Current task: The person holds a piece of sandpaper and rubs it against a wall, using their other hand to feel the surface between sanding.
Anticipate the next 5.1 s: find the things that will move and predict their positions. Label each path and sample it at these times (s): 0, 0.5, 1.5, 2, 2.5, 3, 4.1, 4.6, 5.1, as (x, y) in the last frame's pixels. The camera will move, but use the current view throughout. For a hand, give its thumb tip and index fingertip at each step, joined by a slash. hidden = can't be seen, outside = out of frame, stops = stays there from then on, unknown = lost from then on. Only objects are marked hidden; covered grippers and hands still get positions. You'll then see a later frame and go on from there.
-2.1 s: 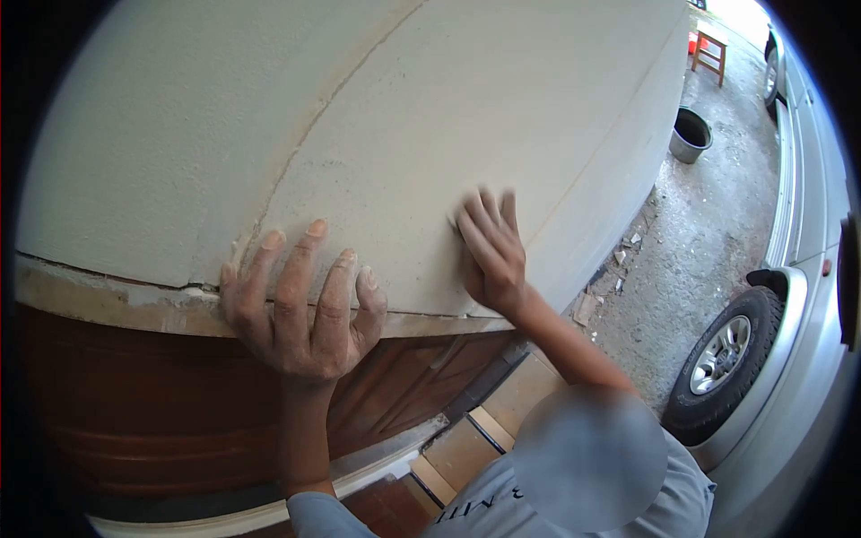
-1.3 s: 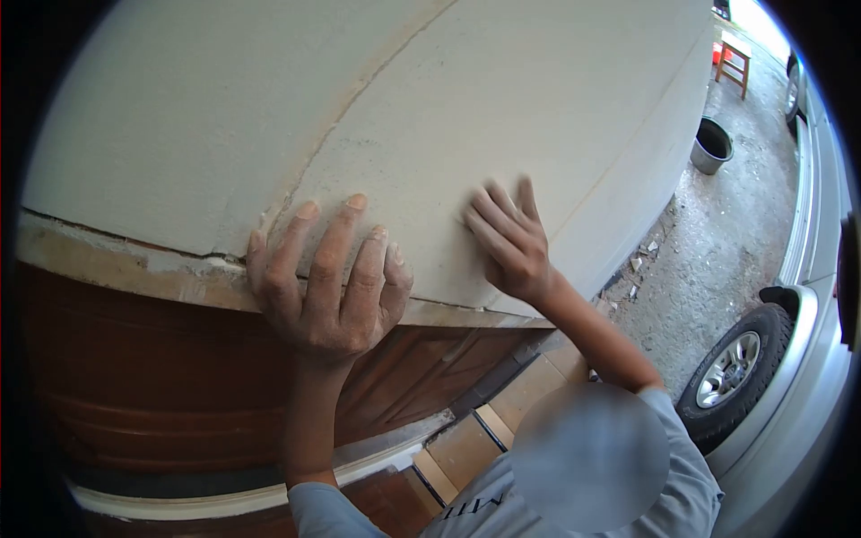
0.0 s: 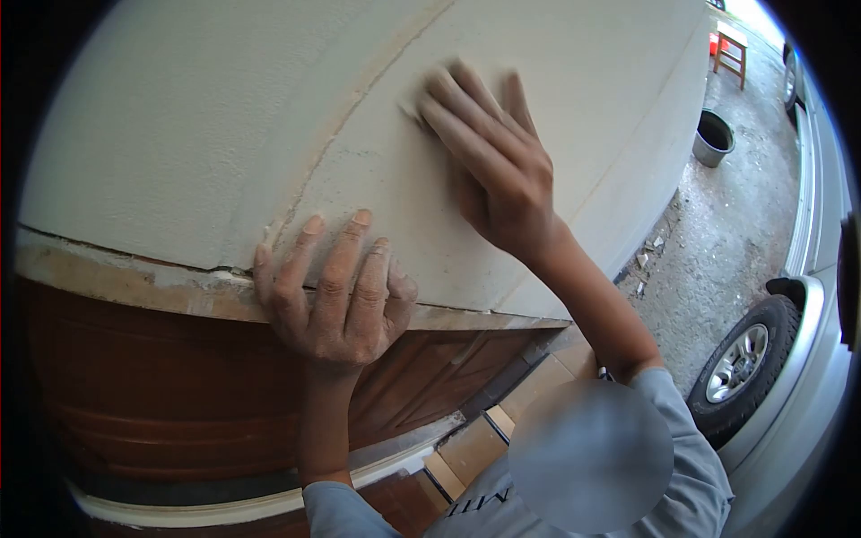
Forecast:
small piece of sandpaper: (429, 97) (430, 159) (516, 230) (495, 220) (427, 129) (404, 89) (525, 186) (494, 124) (447, 49)
right hand: (458, 152)/(419, 113) (459, 207)/(419, 178) (519, 245)/(501, 228) (500, 250)/(476, 232) (463, 180)/(413, 146) (459, 166)/(410, 126) (532, 213)/(511, 190) (516, 166)/(477, 130) (487, 119)/(432, 58)

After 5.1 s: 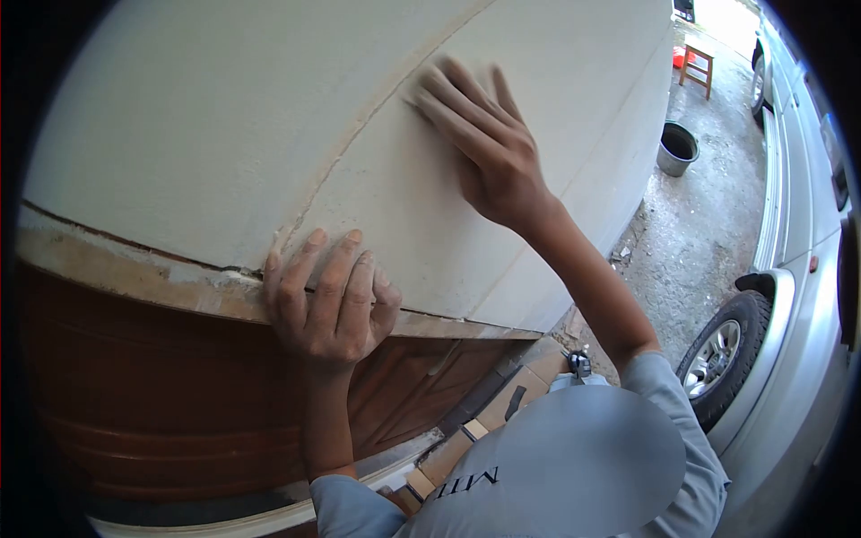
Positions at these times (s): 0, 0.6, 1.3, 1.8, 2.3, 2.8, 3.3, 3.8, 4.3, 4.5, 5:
small piece of sandpaper: (429, 87) (472, 160) (426, 94) (429, 72) (475, 110) (514, 159) (508, 171) (493, 168) (425, 157) (475, 227) (481, 246)
right hand: (459, 146)/(418, 96) (484, 190)/(461, 166) (468, 152)/(432, 118) (460, 128)/(427, 89) (493, 154)/(465, 118) (519, 179)/(500, 151) (510, 189)/(492, 163) (506, 197)/(483, 175) (443, 203)/(416, 166) (483, 249)/(463, 233) (481, 261)/(465, 250)

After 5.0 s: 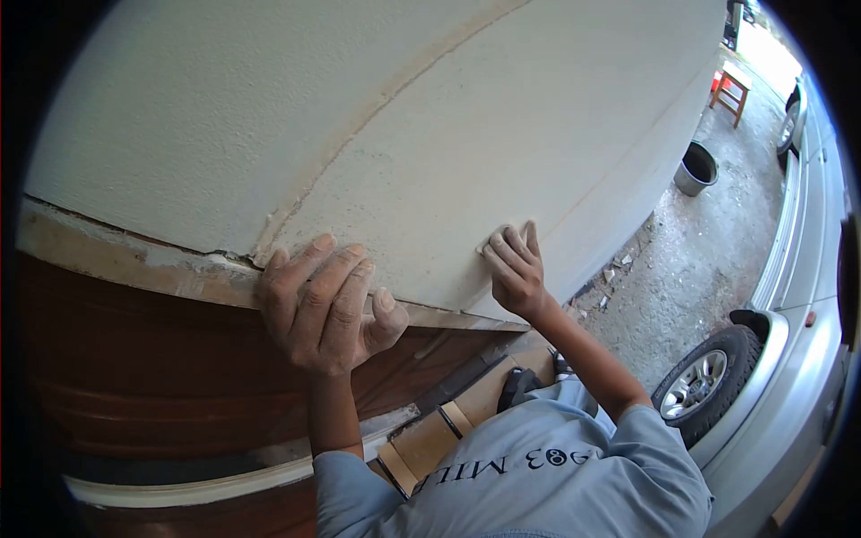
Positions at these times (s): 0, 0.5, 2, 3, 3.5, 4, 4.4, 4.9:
small piece of sandpaper: (492, 242) (475, 240) (401, 195) (499, 200) (459, 143) (433, 95) (449, 70) (499, 152)
right hand: (490, 258)/(476, 244) (481, 259)/(460, 242) (422, 230)/(388, 206) (496, 224)/(483, 198) (472, 187)/(444, 156) (451, 165)/(420, 119) (473, 151)/(442, 105) (504, 196)/(489, 159)

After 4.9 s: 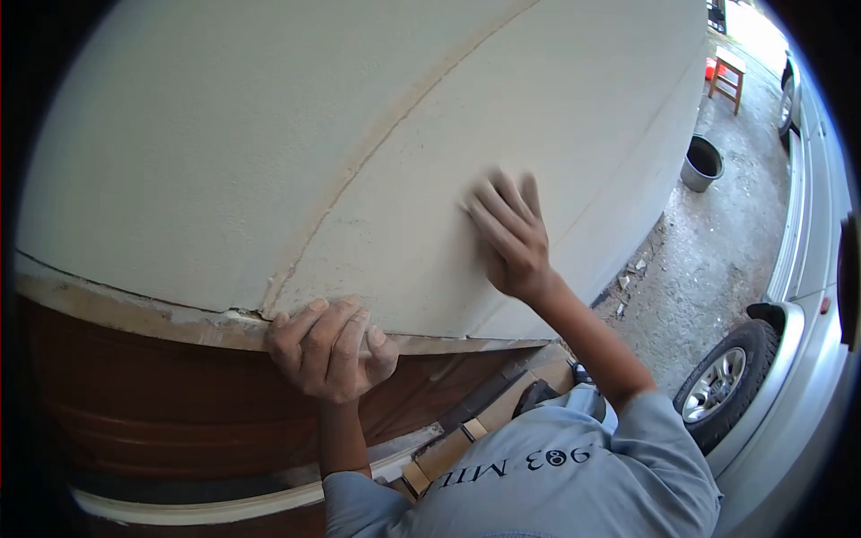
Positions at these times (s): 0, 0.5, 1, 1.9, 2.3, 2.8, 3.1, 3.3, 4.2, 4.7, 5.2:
small piece of sandpaper: (478, 192) (498, 228) (507, 177) (484, 101) (537, 130) (460, 225) (454, 225) (495, 182) (378, 272) (502, 115) (428, 157)
left hand: (366, 332)/(358, 317) (412, 271)/(415, 220) (428, 256)/(416, 203) (436, 263)/(418, 220) (384, 299)/(395, 257) (379, 335)/(382, 295) (387, 350)/(385, 320) (393, 351)/(388, 321) (382, 392)/(373, 352) stops
right hand: (488, 232)/(467, 202) (502, 251)/(486, 228) (517, 211)/(499, 186) (501, 156)/(476, 113) (542, 173)/(526, 140) (459, 259)/(441, 230) (467, 250)/(454, 219) (491, 222)/(478, 188) (414, 275)/(377, 257) (488, 175)/(478, 126) (448, 208)/(400, 182)

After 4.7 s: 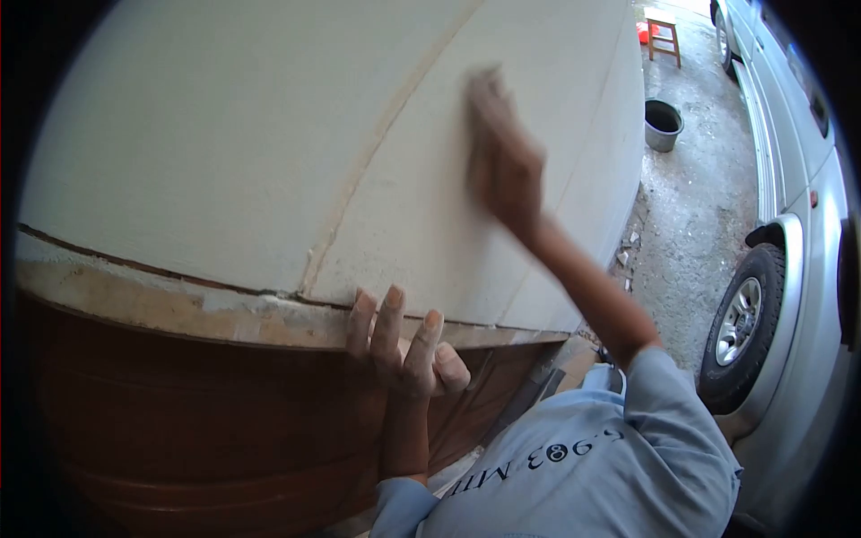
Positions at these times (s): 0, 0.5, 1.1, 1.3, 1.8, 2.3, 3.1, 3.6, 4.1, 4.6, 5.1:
small piece of sandpaper: (483, 86) (433, 131) (398, 160) (356, 268) (496, 119) (442, 246) (456, 164) (445, 232) (389, 252) (394, 244) (416, 287)
left hand: (443, 360)/(425, 307) (444, 355)/(427, 306) (436, 379)/(416, 351) (432, 377)/(404, 364) (423, 386)/(394, 384) (423, 381)/(401, 366) (421, 383)/(406, 348) (419, 385)/(407, 352) (411, 394)/(395, 377) (411, 396)/(391, 383) (406, 398)/(389, 388)
right hand: (484, 139)/(468, 97) (457, 176)/(416, 153) (423, 206)/(380, 189) (400, 269)/(356, 255) (499, 164)/(480, 124) (465, 271)/(434, 251) (466, 215)/(444, 172) (460, 268)/(433, 249) (418, 297)/(384, 274) (414, 293)/(384, 262) (427, 330)/(406, 306)

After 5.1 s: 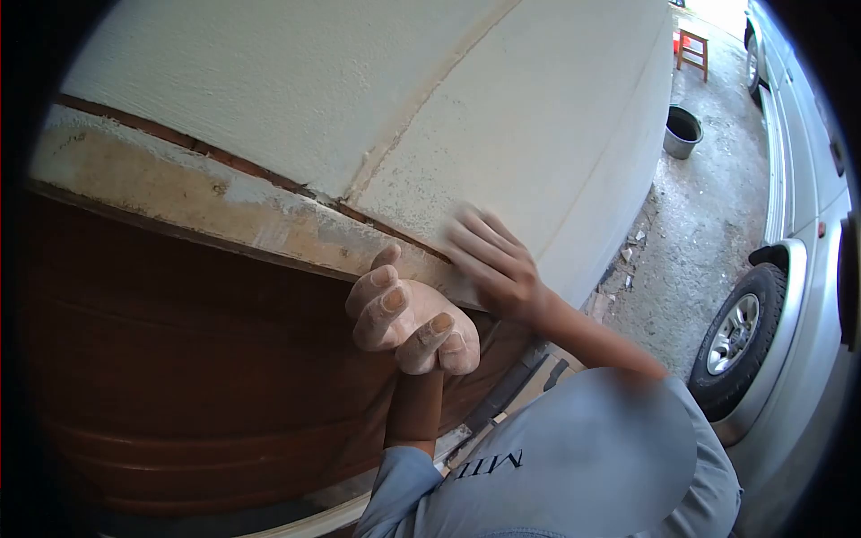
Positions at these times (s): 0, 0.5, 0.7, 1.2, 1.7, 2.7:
small piece of sandpaper: (459, 227) (458, 215) (497, 252) (483, 227) (416, 156) (431, 158)
left hand: (450, 340)/(445, 320) (449, 340)/(441, 319) (446, 339)/(437, 319) (447, 344)/(439, 318) (442, 347)/(438, 318) (446, 354)/(432, 340)
right hand: (463, 276)/(447, 245) (466, 264)/(447, 232) (497, 281)/(484, 263) (487, 261)/(471, 239) (441, 233)/(410, 193) (464, 198)/(418, 179)

